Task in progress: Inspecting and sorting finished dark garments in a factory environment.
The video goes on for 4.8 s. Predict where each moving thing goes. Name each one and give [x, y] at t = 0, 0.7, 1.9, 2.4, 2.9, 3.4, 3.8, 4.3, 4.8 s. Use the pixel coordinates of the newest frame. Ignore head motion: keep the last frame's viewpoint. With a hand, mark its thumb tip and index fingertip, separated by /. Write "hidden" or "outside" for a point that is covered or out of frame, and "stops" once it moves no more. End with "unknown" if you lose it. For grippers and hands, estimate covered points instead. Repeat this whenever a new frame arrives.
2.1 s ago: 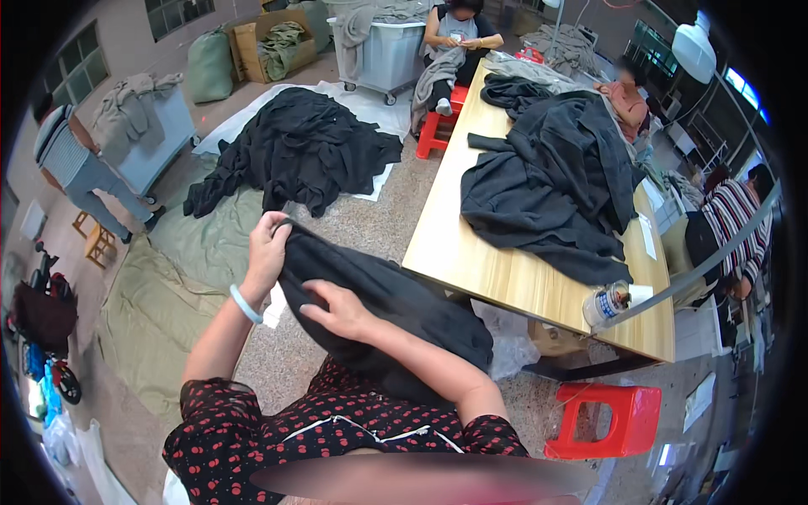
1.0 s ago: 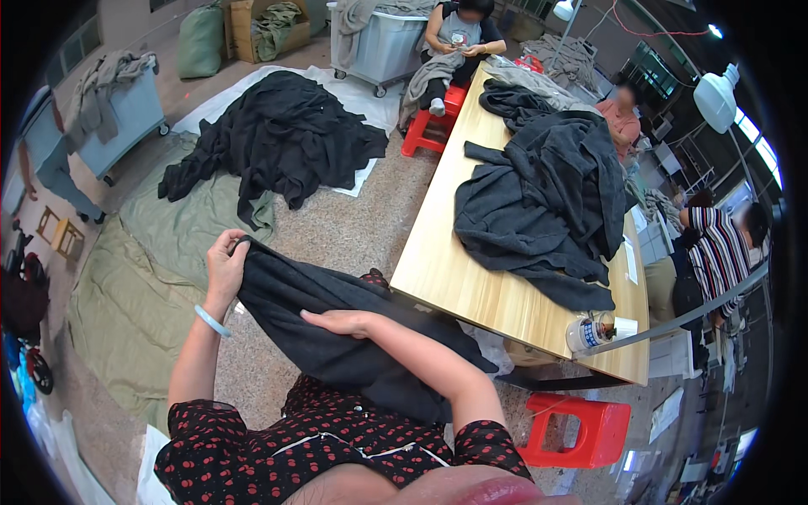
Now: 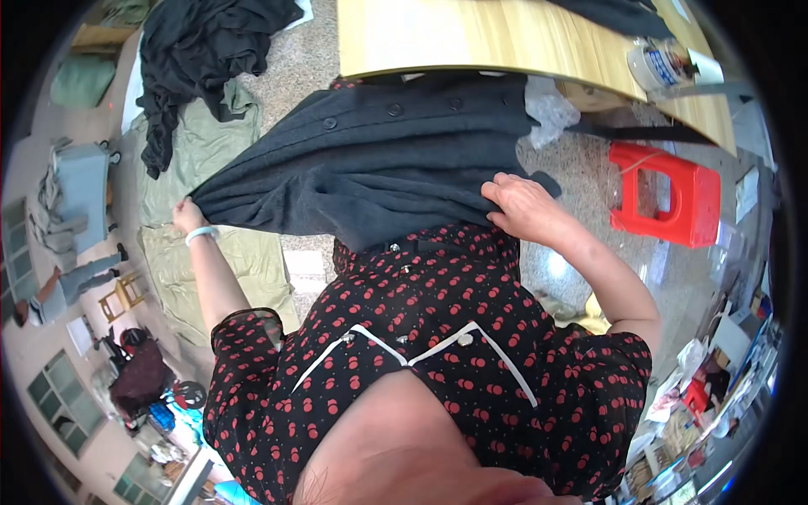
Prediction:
dark grey buttoned cardigan: [379, 164] [487, 157] [479, 142] [486, 154] [449, 162] [429, 153] [448, 137] [470, 155] [442, 147]
left hand: [190, 195]/[187, 196] [536, 104]/[533, 95] [551, 131]/[542, 128] [540, 94]/[529, 90] [554, 125]/[547, 129] [552, 150]/[531, 142] [542, 128]/[532, 124] [554, 137]/[549, 134] [523, 157]/[517, 134]
right hand: [496, 217]/[496, 198] [558, 202]/[550, 208] [566, 135]/[568, 124] [564, 163]/[565, 155] [564, 145]/[564, 136] [561, 153]/[560, 136] [562, 133]/[560, 120] [570, 134]/[564, 121] [588, 144]/[576, 122]

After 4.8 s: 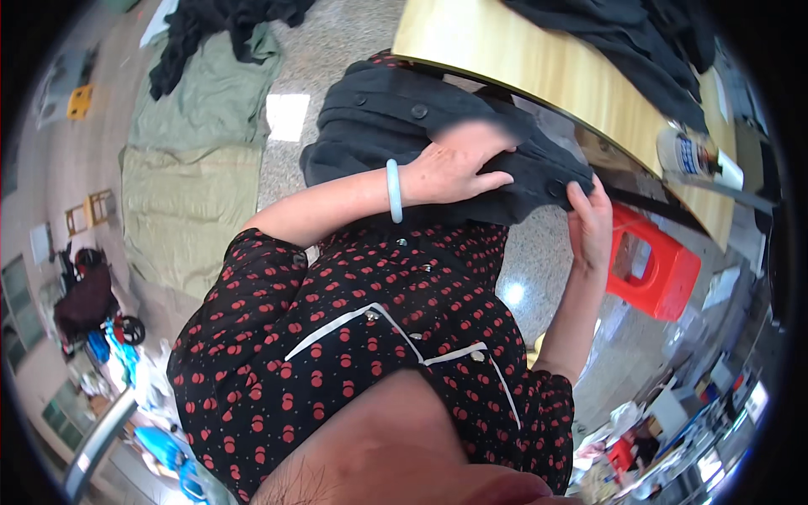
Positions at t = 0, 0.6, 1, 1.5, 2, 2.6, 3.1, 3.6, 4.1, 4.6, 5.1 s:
dark grey buttoned cardigan: [423, 145] [433, 156] [438, 157] [453, 163] [452, 171] [453, 168] [457, 167] [452, 161] [452, 161] [435, 166] [430, 167]
left hand: [501, 177]/[502, 153] [376, 159]/[361, 153] [388, 103]/[397, 81] [378, 171]/[393, 152] [484, 163]/[476, 158] [503, 190]/[502, 177] [519, 172]/[506, 170] [509, 180]/[500, 170] [509, 179]/[507, 172] [469, 149]/[454, 155] [450, 170]/[441, 163]
right hand: [573, 183]/[568, 160] [615, 218]/[614, 191] [610, 213]/[610, 192] [591, 199]/[591, 194] [515, 190]/[523, 178] [506, 205]/[508, 198] [523, 189]/[529, 177] [522, 188]/[526, 177] [526, 187]/[527, 180] [512, 180]/[516, 173] [460, 196]/[468, 189]

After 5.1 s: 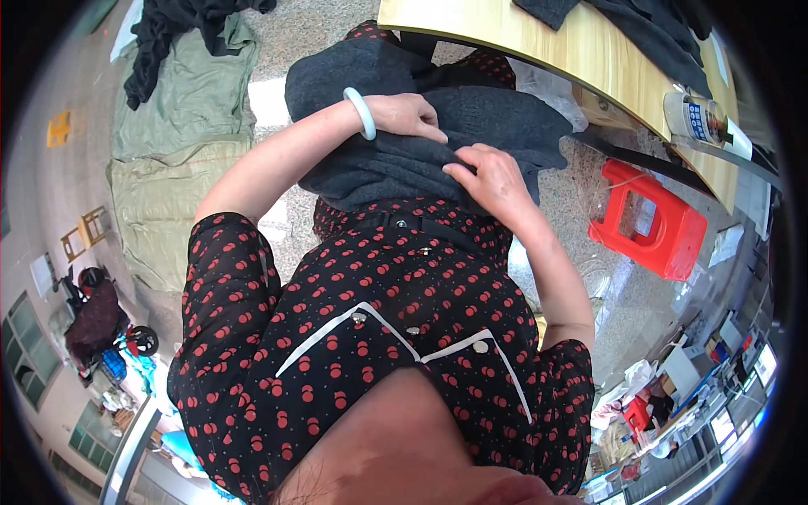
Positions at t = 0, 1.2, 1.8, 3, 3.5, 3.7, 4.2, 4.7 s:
dark grey buttoned cardigan: [417, 139] [403, 141] [409, 126] [393, 135] [382, 136] [383, 136] [412, 129] [404, 129]
left hand: [439, 139]/[430, 132] [441, 120]/[430, 125] [430, 127]/[425, 116] [364, 112]/[359, 115] [356, 134]/[354, 129] [360, 131]/[356, 126] [368, 120]/[358, 131] [365, 143]/[364, 128]
right hand: [453, 168]/[461, 159] [450, 137]/[454, 122] [457, 130]/[456, 117] [397, 150]/[406, 133] [361, 170]/[358, 161] [362, 154]/[359, 145] [373, 141]/[370, 132] [381, 140]/[387, 135]

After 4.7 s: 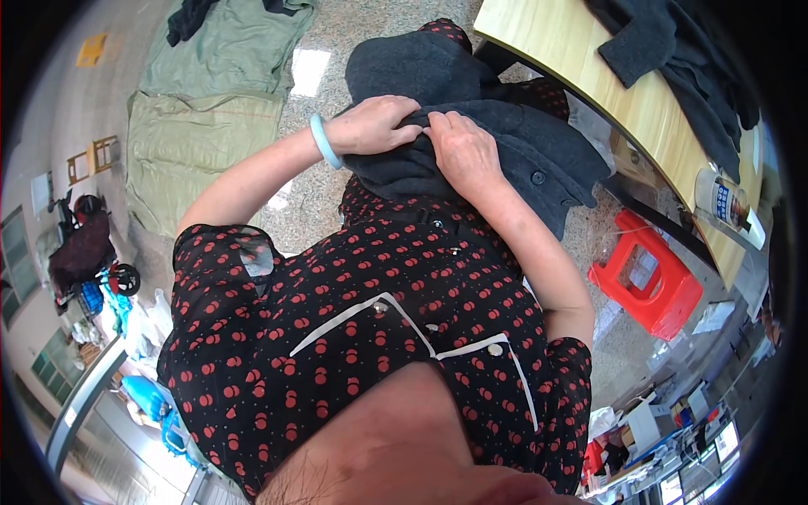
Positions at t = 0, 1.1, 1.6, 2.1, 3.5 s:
dark grey buttoned cardigan: [454, 126] [445, 131] [443, 146] hidden hidden
left hand: [414, 132]/[414, 117] [374, 132]/[383, 160] [412, 131]/[427, 126] unknown
right hand: [430, 132]/[437, 128] [447, 139]/[448, 102] [531, 157]/[527, 115] [693, 83]/[688, 75] unknown

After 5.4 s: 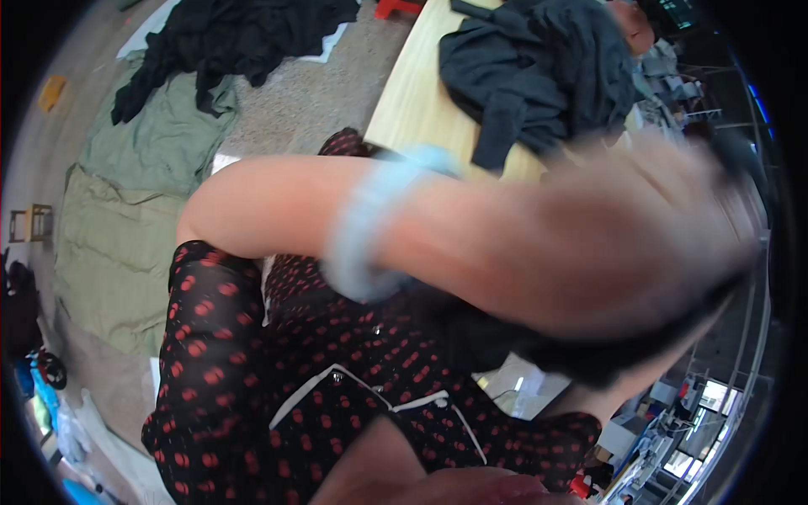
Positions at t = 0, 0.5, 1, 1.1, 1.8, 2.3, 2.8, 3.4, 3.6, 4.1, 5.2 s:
dark grey buttoned cardigan: [530, 335] [329, 231] [321, 231] [317, 225] [358, 240] [361, 233] [369, 224] [375, 232] [379, 225] [362, 222] [365, 224]
left hand: [694, 250]/[689, 205] [180, 170]/[194, 165] [147, 182]/[155, 177] [142, 179]/[150, 172] [427, 205]/[426, 199] [437, 233]/[432, 217] [452, 226]/[448, 213] [469, 223]/[460, 218] [480, 213]/[468, 213] [474, 231]/[459, 221] [481, 213]/[470, 213]
right hand: [703, 133]/[689, 108] [386, 245]/[384, 231] [379, 259]/[379, 251] [401, 246]/[404, 243] [435, 242]/[440, 228] [424, 253]/[426, 255] [446, 270]/[437, 260] [478, 251]/[481, 246] [488, 245]/[484, 237] [462, 271]/[462, 263] [477, 258]/[475, 249]

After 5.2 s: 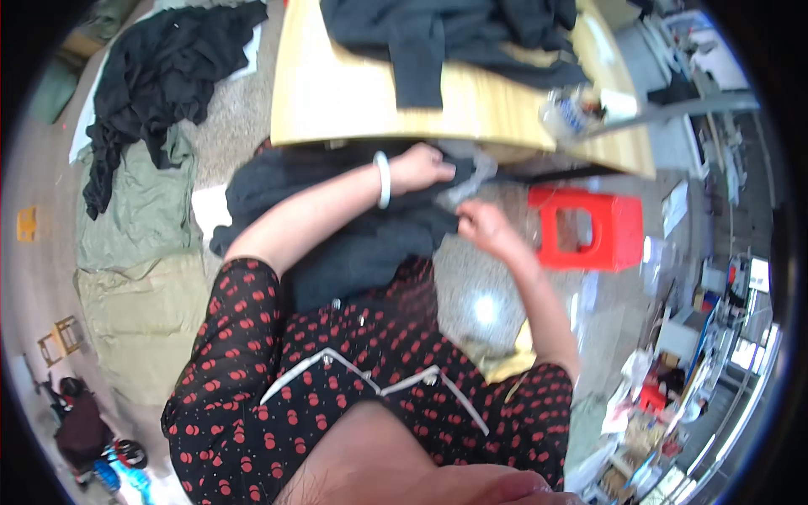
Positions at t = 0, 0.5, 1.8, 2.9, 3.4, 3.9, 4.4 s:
dark grey buttoned cardigan: [341, 221] [326, 215] [342, 224] [341, 234] [341, 231] [343, 229] [336, 229]
left hand: [453, 175]/[443, 179] [452, 179]/[445, 185] [437, 189]/[438, 183] [414, 205]/[414, 202] [395, 216]/[377, 212] [378, 202]/[369, 200] [395, 204]/[383, 194]
right hand: [462, 221]/[459, 213] [452, 199]/[455, 190] [462, 197]/[460, 187] [441, 214]/[435, 204] [444, 215]/[443, 206] [407, 212]/[410, 197] [407, 218]/[408, 212]

